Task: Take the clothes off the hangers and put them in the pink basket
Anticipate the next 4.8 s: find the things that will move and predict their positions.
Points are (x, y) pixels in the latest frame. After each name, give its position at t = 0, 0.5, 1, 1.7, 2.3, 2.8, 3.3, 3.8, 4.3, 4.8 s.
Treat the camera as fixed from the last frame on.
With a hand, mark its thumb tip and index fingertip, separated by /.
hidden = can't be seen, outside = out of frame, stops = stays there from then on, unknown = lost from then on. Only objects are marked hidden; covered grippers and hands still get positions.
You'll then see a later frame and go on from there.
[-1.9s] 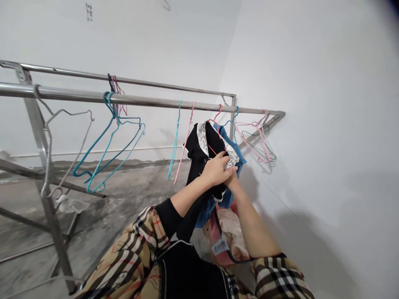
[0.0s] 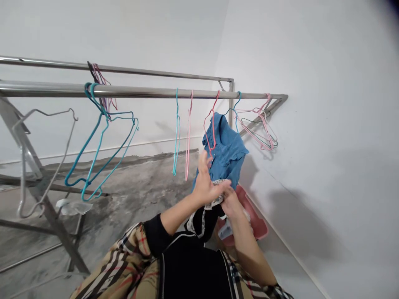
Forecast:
black garment with white lace collar: (206, 216) (226, 210) (227, 216) (272, 193) (241, 215) stops
blue ruffled top: (224, 154) (224, 154) (224, 154) (224, 154) (224, 154) (219, 160) (213, 170) (220, 164) (227, 159) (221, 179)
left hand: (230, 185)/(207, 152) (223, 212)/(226, 207) (227, 207)/(226, 199) (219, 203)/(217, 193) (219, 199)/(219, 188) (221, 182)/(218, 169) unknown

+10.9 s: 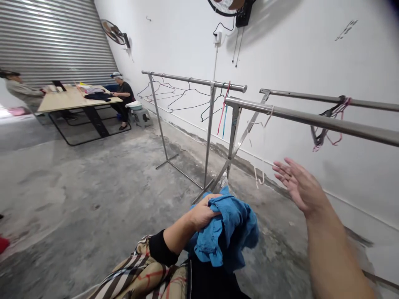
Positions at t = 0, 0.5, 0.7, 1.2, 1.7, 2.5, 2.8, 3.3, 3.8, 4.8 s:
blue ruffled top: hidden (209, 231) (218, 239) (261, 273) (304, 268) outside outside (325, 286) (326, 290) (327, 298)
pale pinkish-white wire hanger: (259, 148) (272, 152) (282, 175) (283, 242) (339, 227) outside outside outside outside outside
right hand: (284, 167)/(282, 161) (266, 146)/(267, 143) (281, 187)/(281, 182) (275, 259)/(268, 239) (355, 259)/(345, 256) outside outside outside outside outside

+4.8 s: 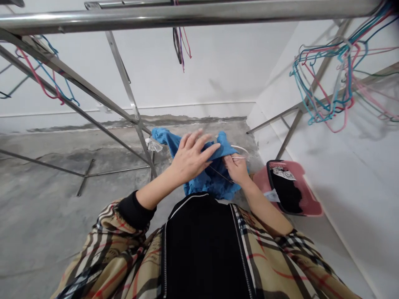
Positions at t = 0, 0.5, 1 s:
blue ruffled top: (206, 168) (202, 167) (195, 166)
pale pinkish-white wire hanger: (226, 164) (224, 150) (223, 150)
left hand: (209, 160)/(218, 147) (201, 145)/(205, 136) (194, 146)/(199, 136)
right hand: (224, 154)/(220, 162) (253, 159)/(249, 162) (226, 155)/(223, 156)

